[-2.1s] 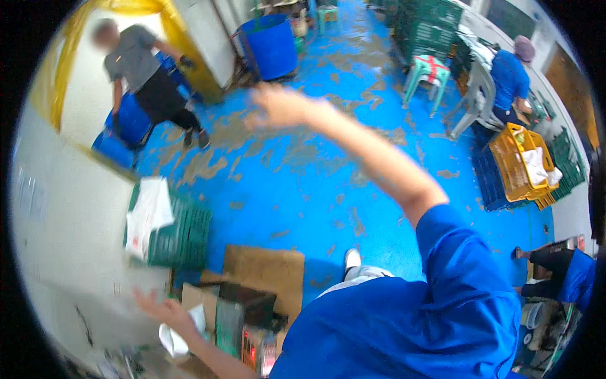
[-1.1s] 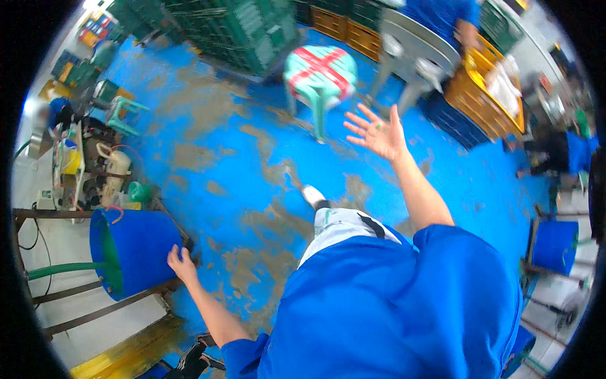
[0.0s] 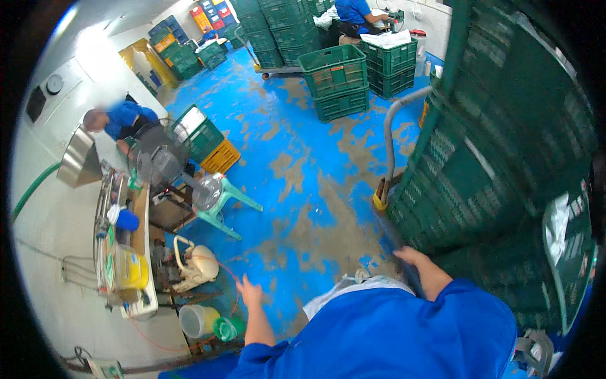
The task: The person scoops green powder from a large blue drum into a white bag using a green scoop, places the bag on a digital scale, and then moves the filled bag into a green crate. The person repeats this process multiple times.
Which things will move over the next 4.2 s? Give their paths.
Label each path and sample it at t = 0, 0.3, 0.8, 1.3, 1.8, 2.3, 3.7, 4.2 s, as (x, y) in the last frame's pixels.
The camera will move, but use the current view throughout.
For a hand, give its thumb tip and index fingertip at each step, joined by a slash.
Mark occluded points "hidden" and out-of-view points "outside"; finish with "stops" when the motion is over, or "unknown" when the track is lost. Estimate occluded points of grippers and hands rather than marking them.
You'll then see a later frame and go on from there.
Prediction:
green plastic crate with cardboard dividers: (333, 69) (333, 69) (333, 69) (333, 73) (294, 112) (286, 230) outside outside
left hand: (258, 285)/(243, 274) (273, 288)/(268, 290) (267, 95)/(263, 99) (311, 82)/(307, 82) (302, 134)/(297, 140) (309, 202)/(324, 214) outside outside
right hand: (392, 256)/(398, 257) (323, 140)/(326, 142) (376, 87)/(387, 96) (367, 60)/(370, 61) (310, 86)/(309, 85) (278, 188)/(269, 188) outside outside

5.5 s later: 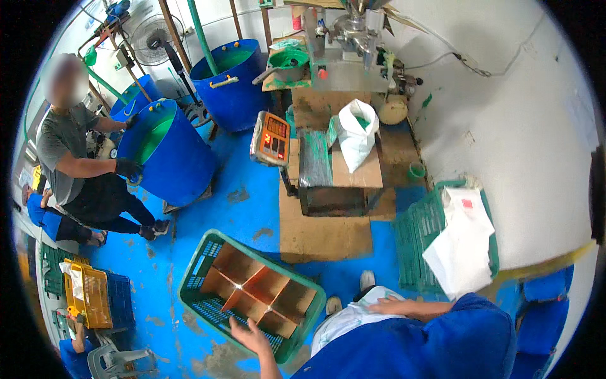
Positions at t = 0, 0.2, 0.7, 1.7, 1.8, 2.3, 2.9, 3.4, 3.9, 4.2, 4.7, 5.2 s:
green plastic crate with cardboard dividers: (252, 296) (250, 287) (232, 271) stops
green scoop with gray handle: (288, 63) (288, 63) (288, 63) (279, 63) (280, 68) (341, 100) (422, 137) (411, 123) (322, 92) (285, 69) (291, 61) (291, 61)
dark-handled spoon: hidden hidden (289, 57) (258, 71) (255, 79) (307, 116) (363, 118) (344, 115) (301, 121) (255, 86) (272, 63) (272, 63)
left hand: (253, 323)/(237, 320) (333, 287)/(326, 275) (289, 100)/(277, 83) (247, 65)/(244, 71) (240, 73)/(238, 79) (284, 109)/(286, 115) (368, 115)/(366, 111) (341, 109)/(342, 114) (309, 115)/(282, 110) (268, 143)/(260, 145) (310, 159)/(311, 161) (358, 139)/(355, 142)
right hand: (371, 322)/(366, 307) (417, 265)/(414, 257) (310, 143)/(307, 146) (275, 95)/(279, 98) (283, 103)/(288, 105) (364, 139)/(366, 142) (437, 174)/(440, 176) (425, 157)/(429, 158) (354, 128)/(358, 130) (293, 100)/(295, 104) (333, 113)/(331, 108) (367, 114)/(371, 116)

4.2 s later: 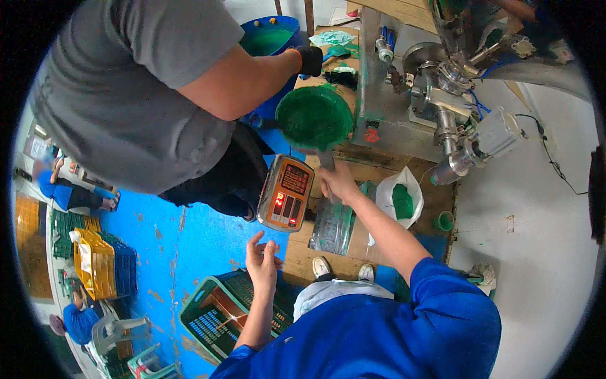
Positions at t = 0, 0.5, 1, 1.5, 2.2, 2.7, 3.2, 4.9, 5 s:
green scoop with gray handle: (313, 120) (328, 96) stops
dark-handled spoon: (272, 124) (310, 81) stops
white plastic bag: (400, 201) (400, 201) (397, 201) (354, 276) (262, 369) (253, 357) stops
white plastic bag: (469, 303) (469, 303) (469, 303) (469, 303) (469, 303) (469, 303) (469, 303) (398, 201) (399, 202)
left hand: (271, 242)/(264, 233) (325, 234)/(325, 233) (388, 219)/(384, 220) (333, 307)/(322, 309) outside (213, 370)/(202, 371) (369, 292)/(368, 286) (384, 244)/(386, 238) (358, 256)/(360, 247)
right hand: (317, 169)/(320, 173) (366, 194)/(367, 183) (410, 179)/(414, 180) (375, 246)/(385, 243) (252, 371)/(245, 367) (298, 305)/(299, 296) (482, 292)/(483, 296) (420, 188)/(405, 193) (422, 187)/(405, 191)

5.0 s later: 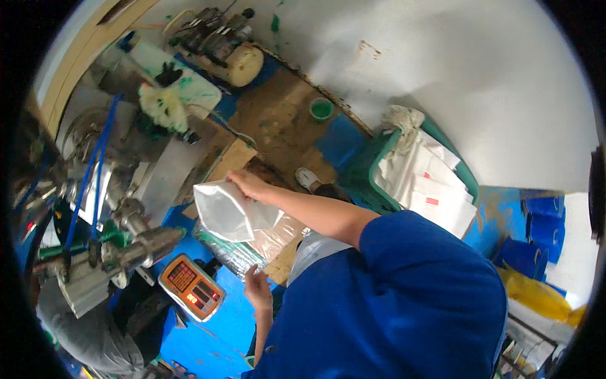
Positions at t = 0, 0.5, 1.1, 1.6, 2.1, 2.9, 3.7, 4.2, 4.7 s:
green scoop with gray handle: (114, 245) (114, 245) (114, 245) (114, 245) (114, 245) (114, 245) (114, 245) (112, 245) (158, 303)
dark-handled spoon: hidden hidden hidden hidden hidden hidden (103, 287) (97, 274) (143, 327)
stained off-white rag: (403, 124) (403, 124) (413, 123) (428, 69) (440, 120) (405, 131) stops
left hand: (262, 273)/(256, 266) (274, 296)/(263, 292) (370, 165)/(364, 135) (433, 57)/(422, 64) (442, 120)/(438, 92) (360, 183)/(349, 170) (290, 294)/(282, 292) (209, 319)/(212, 318) (142, 315)/(146, 317)
right hand: (229, 171)/(229, 185) (276, 148)/(283, 131) (429, 106)/(415, 102) (459, 98)/(425, 87) (459, 154)/(462, 149) (422, 148)/(433, 144) (249, 251)/(247, 253) (136, 256)/(141, 252) (210, 293)/(215, 287)

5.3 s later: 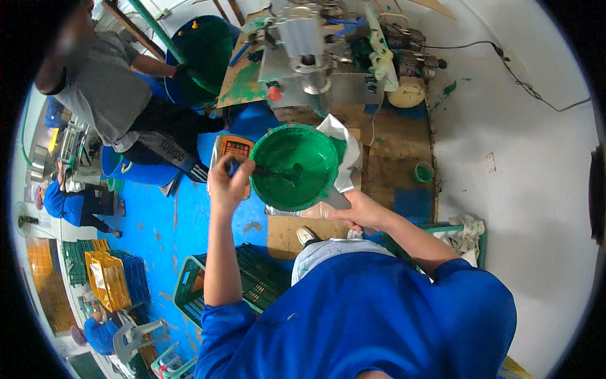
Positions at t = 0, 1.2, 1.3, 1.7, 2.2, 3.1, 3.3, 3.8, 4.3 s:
green scoop with gray handle: (294, 167) (398, 184) (398, 183) (383, 160) (238, 133) (235, 77) stops
dark-handled spoon: (264, 171) (312, 157) (319, 160) (289, 160) (227, 164) (227, 67) hidden hidden hidden
white plastic bag: (341, 150) (341, 150) (341, 150) (341, 150) (341, 150) (337, 152) (332, 149) (240, 257) (202, 334)
left hand: (246, 160)/(245, 160) (303, 161)/(299, 160) (315, 165)/(309, 163) (264, 163)/(267, 169) (220, 201)/(201, 190) (329, 173)/(330, 169) (323, 173)/(320, 172) (246, 268)/(245, 260) (230, 330)/(230, 335)
right hand: (332, 216)/(338, 215) (405, 234)/(409, 236) (404, 231)/(408, 234) (395, 211)/(401, 215) (281, 176)/(286, 176) (349, 128)/(351, 134) (346, 131)/(346, 125) (244, 204)/(249, 199) (200, 323)/(194, 317)

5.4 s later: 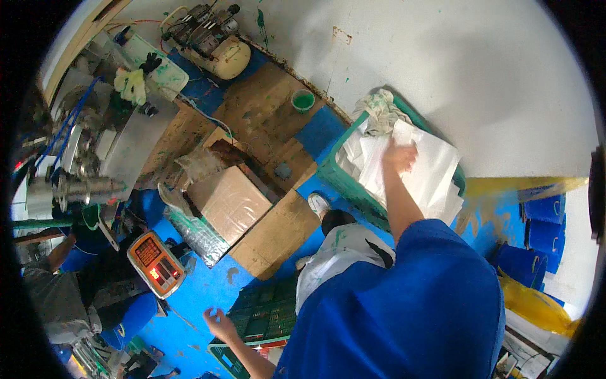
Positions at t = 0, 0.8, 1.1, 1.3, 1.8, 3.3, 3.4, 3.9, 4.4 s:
green scoop with gray handle: (91, 214) (91, 214) (91, 214) (91, 214) (91, 214) (91, 214) (91, 214) (109, 256) (140, 264)
dark-handled spoon: (83, 207) (83, 207) (83, 207) (83, 207) (83, 207) (83, 207) (83, 207) (107, 256) (150, 287)
white plastic bag: (424, 171) (185, 188) (197, 184) (199, 187) (180, 182) stops
left hand: (219, 311)/(213, 311) (166, 199)/(175, 202) (169, 194)/(172, 201) (203, 185)/(194, 173) (196, 211)/(192, 207) (211, 277)/(212, 280) (204, 290)/(207, 293) (112, 288)/(113, 288) (153, 298)/(146, 293)
right hand: (386, 139)/(404, 149) (190, 152)/(200, 158) (206, 148)/(216, 150) (201, 150)/(210, 148) (196, 157)/(201, 160) (132, 232)/(139, 228) (112, 232)/(121, 229) (148, 257)/(155, 252) (200, 262)/(206, 254)

